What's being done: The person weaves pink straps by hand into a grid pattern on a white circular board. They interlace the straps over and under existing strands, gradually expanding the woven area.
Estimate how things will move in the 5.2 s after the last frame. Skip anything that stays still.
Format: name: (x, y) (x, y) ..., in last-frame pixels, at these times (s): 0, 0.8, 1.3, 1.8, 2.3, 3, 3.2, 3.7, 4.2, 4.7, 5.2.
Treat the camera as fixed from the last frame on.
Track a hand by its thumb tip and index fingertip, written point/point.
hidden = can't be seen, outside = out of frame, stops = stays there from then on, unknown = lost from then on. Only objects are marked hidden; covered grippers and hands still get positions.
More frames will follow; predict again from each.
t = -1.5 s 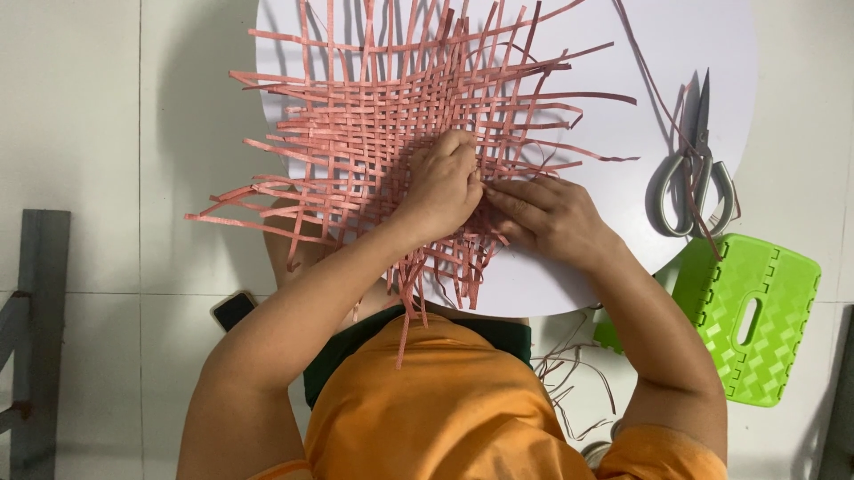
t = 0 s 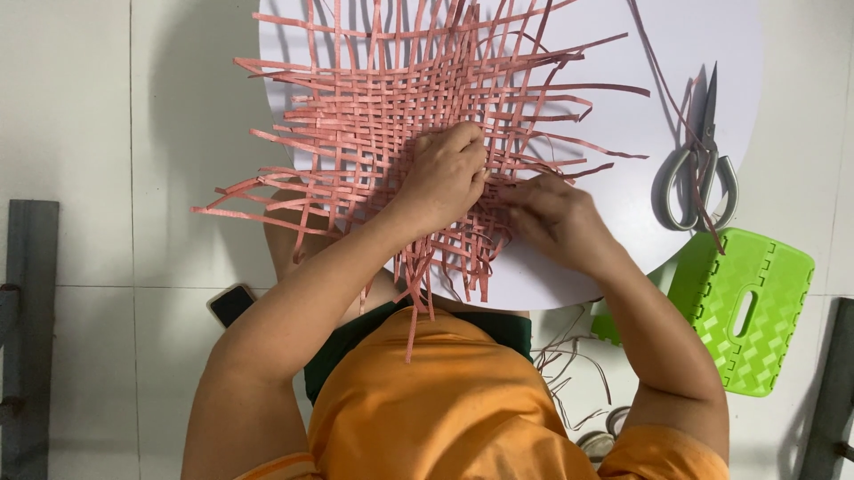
left hand: (485, 177)/(472, 176) (486, 175)/(477, 173) (487, 174)/(479, 170) (495, 172)/(482, 170) (493, 172)/(481, 170) (492, 169)/(481, 168) (494, 168)/(482, 167) (494, 167)/(482, 170) (496, 169)/(484, 169) (497, 178)/(484, 175) (499, 179)/(497, 186)
right hand: (512, 212)/(501, 199) (511, 215)/(509, 204) (515, 222)/(516, 214) (522, 221)/(517, 214) (521, 224)/(513, 220) (525, 218)/(512, 210) (522, 215)/(511, 207) (524, 210)/(526, 214) (530, 223)/(523, 217) (496, 242)/(508, 209) (494, 245)/(506, 209)

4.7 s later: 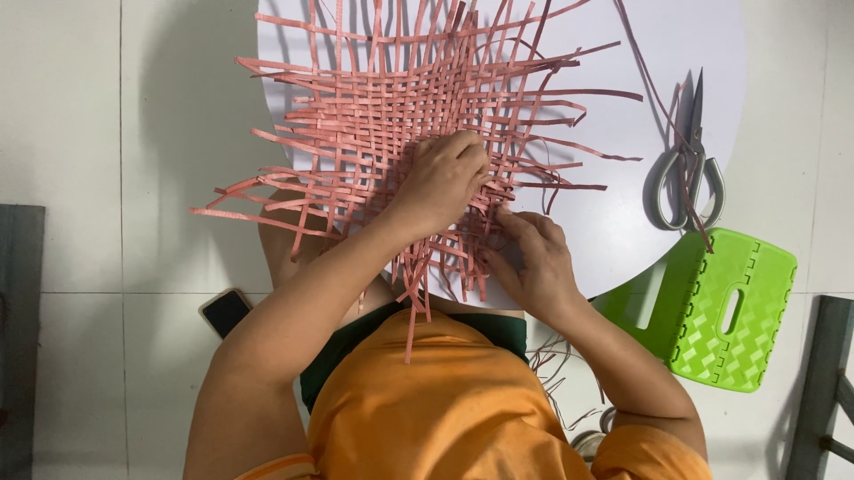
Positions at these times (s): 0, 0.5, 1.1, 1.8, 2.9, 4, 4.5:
pink woven strap lattice: (412, 136) (412, 135) (413, 134) (413, 128) stops
left hand: (489, 182)/(476, 179) (492, 182)/(489, 189) (483, 201)/(491, 190) (502, 224)/(489, 195) (488, 214)/(494, 175) (490, 213)/(488, 182) (493, 214)/(488, 185)
right hand: (489, 244)/(500, 212) (487, 247)/(499, 212) (564, 181)/(554, 168) (503, 133)/(502, 138) (508, 153)/(512, 156) (475, 154)/(487, 151) (494, 169)/(504, 169)

